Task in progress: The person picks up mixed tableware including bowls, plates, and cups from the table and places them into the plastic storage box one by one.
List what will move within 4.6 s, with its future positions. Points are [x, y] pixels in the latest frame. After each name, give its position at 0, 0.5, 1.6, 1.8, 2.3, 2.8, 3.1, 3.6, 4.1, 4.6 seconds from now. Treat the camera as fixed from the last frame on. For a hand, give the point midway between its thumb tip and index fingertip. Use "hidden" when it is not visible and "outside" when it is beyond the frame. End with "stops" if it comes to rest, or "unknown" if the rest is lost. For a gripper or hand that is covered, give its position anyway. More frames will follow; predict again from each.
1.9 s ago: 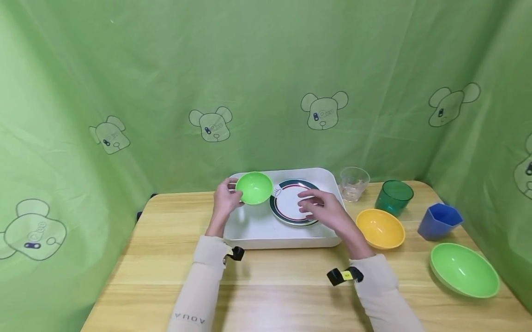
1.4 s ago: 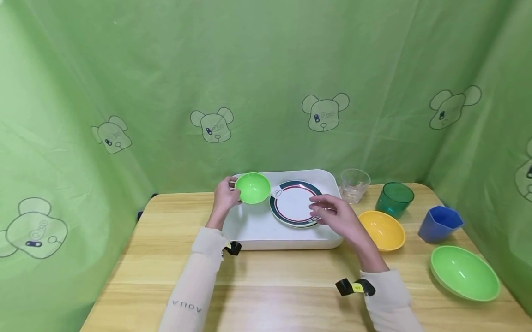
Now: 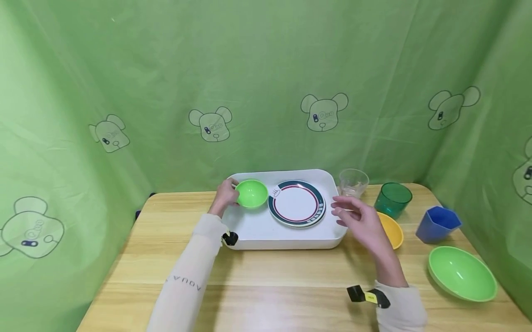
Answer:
yellow plastic bowl: [389, 231] [389, 231] [389, 231] [389, 231] [389, 231] [389, 231] [389, 231] [389, 231] [376, 230] [375, 229]
left hand: [250, 189] [250, 189] [242, 188] [238, 188] [236, 193] [237, 199] [237, 201] [236, 203] stops
right hand: [348, 202] [371, 199] [398, 205] [401, 206] [407, 211] [408, 215] [409, 217] [408, 221] [408, 224] [411, 226]

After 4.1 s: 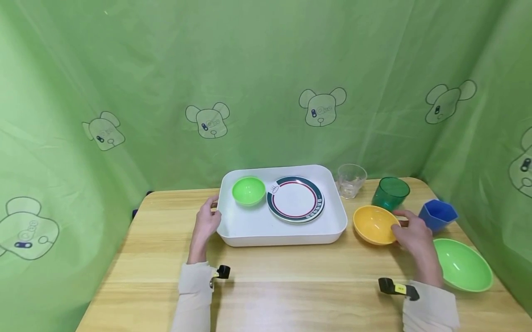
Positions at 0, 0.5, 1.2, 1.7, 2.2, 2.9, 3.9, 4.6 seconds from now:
yellow plastic bowl: [377, 225] [376, 224] [380, 219] [382, 213] [378, 205] [358, 200] [331, 196] [313, 197]
right hand: [406, 219] [409, 221] [410, 216] [414, 208] [411, 199] [391, 192] [361, 188] [342, 188]

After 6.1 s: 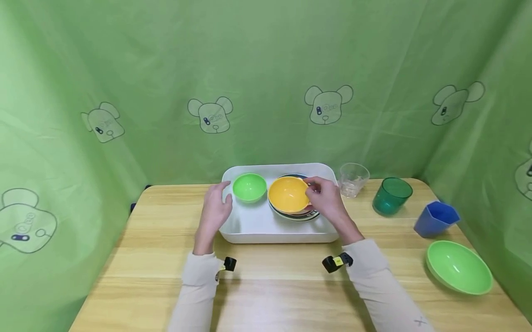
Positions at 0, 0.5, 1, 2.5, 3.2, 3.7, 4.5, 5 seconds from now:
yellow plastic bowl: [289, 196] [286, 196] [286, 197] [264, 187] [255, 183] stops
left hand: [243, 189] [277, 189] [283, 191] [262, 185] [254, 181] stops
right hand: [318, 186] [316, 186] [315, 187] [318, 195] [341, 203] [363, 209] [398, 218] [407, 222]

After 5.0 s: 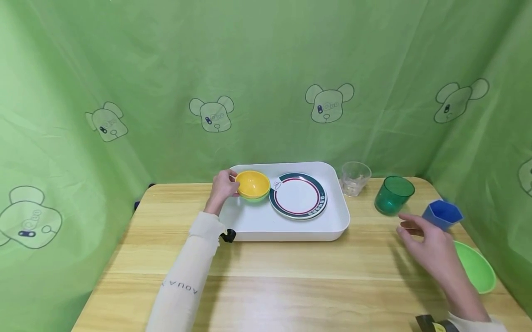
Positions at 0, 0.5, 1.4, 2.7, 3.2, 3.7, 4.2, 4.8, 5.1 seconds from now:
green plastic bowl: [476, 267] [476, 267] [476, 267] [476, 267] [476, 267] [447, 264] [447, 262] [445, 254] [440, 246]
left hand: [251, 180] [243, 177] [236, 191] [234, 197] stops
right hand: [409, 221] [420, 227] [452, 236] [480, 242] [486, 251] [491, 257] [495, 257] [487, 244] [482, 235]

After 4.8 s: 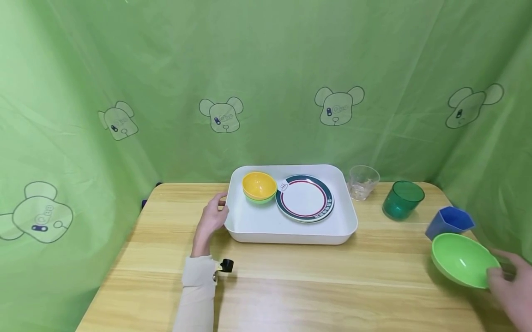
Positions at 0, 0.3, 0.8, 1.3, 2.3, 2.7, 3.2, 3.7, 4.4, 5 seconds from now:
green plastic bowl: [465, 261] [460, 253] [444, 240] [437, 230] [407, 210] [394, 204] [376, 200] [363, 198] [341, 197] [329, 199]
right hand: [500, 252] [495, 243] [484, 233] [474, 222] [441, 200] [428, 194] [409, 190] [394, 188] [370, 186] [357, 188]

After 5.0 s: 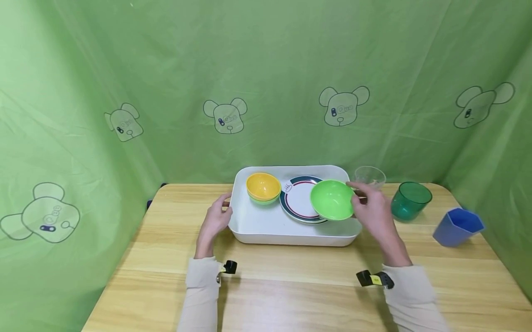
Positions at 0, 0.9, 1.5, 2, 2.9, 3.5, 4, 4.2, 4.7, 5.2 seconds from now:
green plastic bowl: [333, 200] [321, 200] [309, 199] [304, 200] [298, 200] [295, 201] [294, 200] [294, 199] [279, 189] [269, 179]
left hand: [246, 200] [245, 200] [245, 201] [245, 202] [275, 191] [293, 194] [291, 194] [290, 192] [277, 184] [268, 175]
right hand: [363, 189] [352, 190] [339, 188] [333, 189] [327, 189] [325, 189] [324, 189] [324, 189] [332, 191] [352, 189]

